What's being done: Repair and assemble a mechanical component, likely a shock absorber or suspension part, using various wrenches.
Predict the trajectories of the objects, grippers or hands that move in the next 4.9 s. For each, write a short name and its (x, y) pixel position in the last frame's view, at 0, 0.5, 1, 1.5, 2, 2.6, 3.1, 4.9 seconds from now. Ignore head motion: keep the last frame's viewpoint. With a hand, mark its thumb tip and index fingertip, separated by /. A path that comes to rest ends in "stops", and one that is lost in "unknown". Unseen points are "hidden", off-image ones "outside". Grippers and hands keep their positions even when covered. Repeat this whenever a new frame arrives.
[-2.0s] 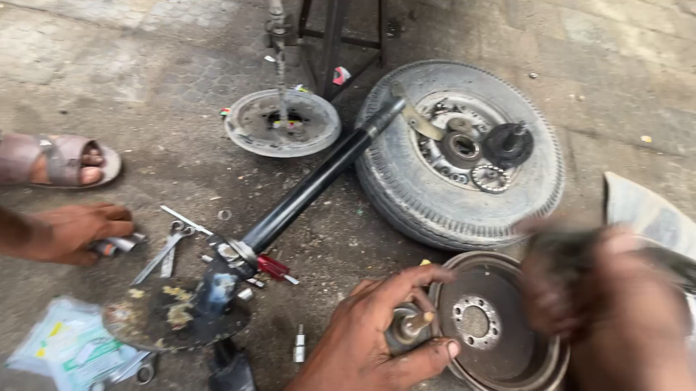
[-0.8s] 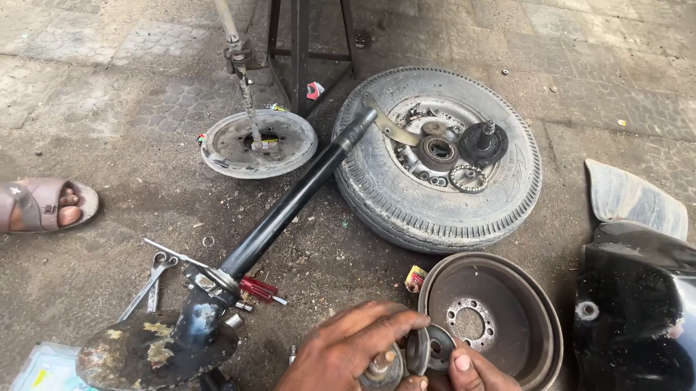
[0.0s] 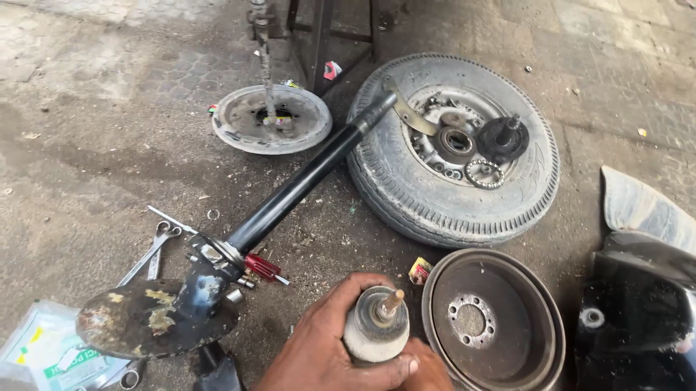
coil spring shock absorber: (376, 326) (334, 366) outside (359, 389) (364, 374) (372, 382) outside (285, 355)
worn rubber bushing: (382, 312) (346, 350) outside (418, 374) (389, 360) (394, 384) outside outside
left hand: (409, 364)/(392, 293) outside/(339, 311) outside/(394, 300) outside/(386, 297) outside/(382, 290) outside/(387, 297) outside/(397, 311) (331, 371)/(295, 287)
right hand: (385, 365)/(381, 339) (398, 364)/(401, 322) outside/(410, 348) outside/(450, 353) outside/(382, 331) outside/(399, 362) outside/(389, 386) outside

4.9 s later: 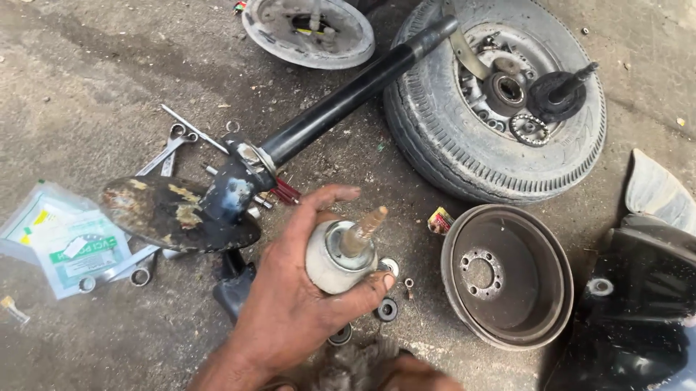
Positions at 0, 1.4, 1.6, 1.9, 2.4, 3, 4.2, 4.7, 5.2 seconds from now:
coil spring shock absorber: (339, 257) (343, 252) (342, 263) (347, 261) (347, 247) (373, 259) (388, 312) (393, 323) (394, 349)
black rubber bushing: (386, 310) (386, 310) (386, 310) (386, 310) (386, 310) (463, 274) (451, 299) (438, 323) (443, 359)
worn rubber bushing: (339, 333) hidden hidden (408, 171) (378, 121) stops
left hand: (389, 278)/(353, 196) (387, 277)/(358, 199) (383, 285)/(353, 197) (388, 284)/(360, 200) (392, 272)/(369, 213) (412, 287)/(386, 228) (436, 350)/(422, 265) (445, 370)/(431, 283) outside/(430, 282)

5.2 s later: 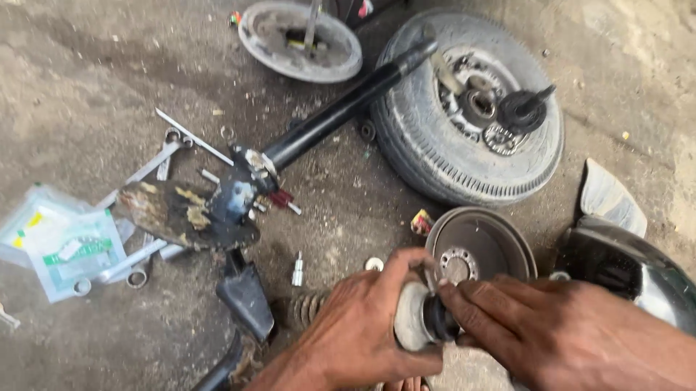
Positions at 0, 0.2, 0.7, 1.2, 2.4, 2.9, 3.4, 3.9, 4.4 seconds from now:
coil spring shock absorber: (397, 315) (394, 321) (365, 306) (365, 269) hidden hidden outside outside outside
black rubber bushing: (438, 317) (437, 325) (396, 309) (386, 259) hidden hidden (220, 377) (246, 358) (227, 372)
black rubber bushing: hidden hidden hidden hidden hidden (366, 359) (417, 336) (291, 315) hidden
left hand: (429, 358)/(425, 257) (430, 362)/(435, 268) (392, 311)/(398, 219) (388, 227)/(388, 211) (442, 306)/(431, 260) unknown
right hand: (501, 354)/(454, 304) (502, 361)/(451, 299) (419, 343)/(403, 293) (421, 262)/(391, 233) unknown

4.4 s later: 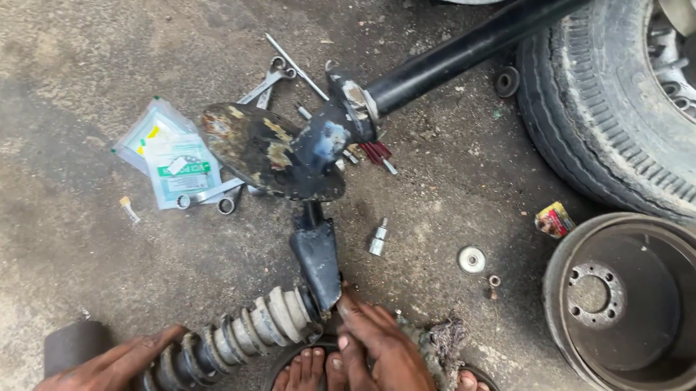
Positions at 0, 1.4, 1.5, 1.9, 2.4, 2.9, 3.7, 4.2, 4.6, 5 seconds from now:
coil spring shock absorber: (223, 343) (230, 340) (227, 337) (229, 338) (230, 343) (218, 345) (216, 339) (206, 359) (203, 352) (212, 349)
small metal nut: (494, 294) (494, 294) (494, 294) (451, 291) (402, 286) (326, 282) hidden hidden hidden hidden
left hand: (144, 372)/(169, 335) (156, 359)/(178, 326) (151, 341)/(171, 313) (173, 329)/(184, 309) (160, 375)/(173, 331) outside/(182, 319) outside/(179, 317) outside/(178, 324) outside/(175, 319) outside/(177, 319)
right hand: (346, 336)/(340, 299) (353, 317)/(348, 296) (369, 325)/(364, 307) (488, 287)/(490, 277) (416, 298)/(410, 278) (353, 294)/(346, 277) (344, 282)/(341, 298) (351, 287)/(354, 306) (351, 286)/(342, 292) (351, 279)/(351, 297)

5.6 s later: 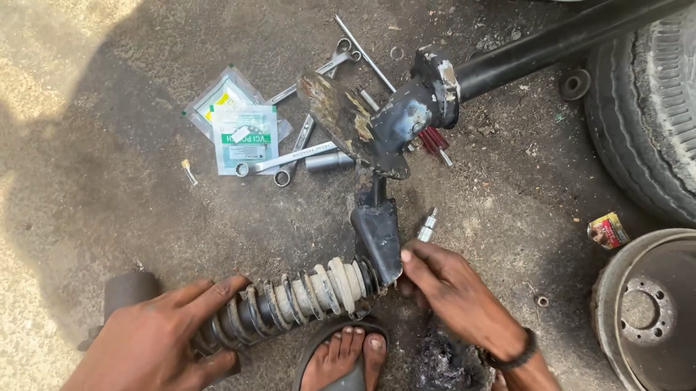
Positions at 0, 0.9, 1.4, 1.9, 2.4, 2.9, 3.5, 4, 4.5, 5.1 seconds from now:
left hand: (228, 365)/(242, 278) (228, 368)/(237, 280) (229, 364)/(239, 277) (218, 347)/(236, 278) (205, 311)/(231, 279) (213, 320)/(231, 281) (211, 329)/(234, 281) (218, 343)/(239, 278) (232, 359)/(243, 279) (233, 365)/(242, 279)
right hand: (406, 264)/(403, 285) (404, 258)/(409, 280) (404, 261)/(398, 272) (404, 261)/(407, 278) (404, 264)/(410, 289) (403, 266)/(391, 263) (409, 262)/(396, 265) (404, 262)/(397, 274) (400, 266)/(383, 253) (404, 270)/(388, 249)

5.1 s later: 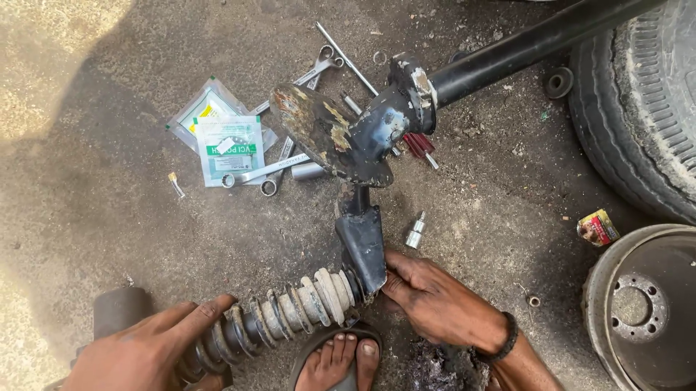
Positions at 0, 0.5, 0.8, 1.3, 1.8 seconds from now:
black rubber bushing: (352, 286) (353, 283) (354, 288) (344, 291) (339, 293)
left hand: (221, 385)/(229, 296) (223, 378)/(230, 293) (207, 370)/(224, 298) (190, 340)/(209, 300) (185, 355)/(201, 303)
right hand: (390, 281)/(374, 259) (396, 276)/(371, 263) (390, 276)/(383, 283) (404, 284)/(391, 284) (397, 289)/(391, 295)

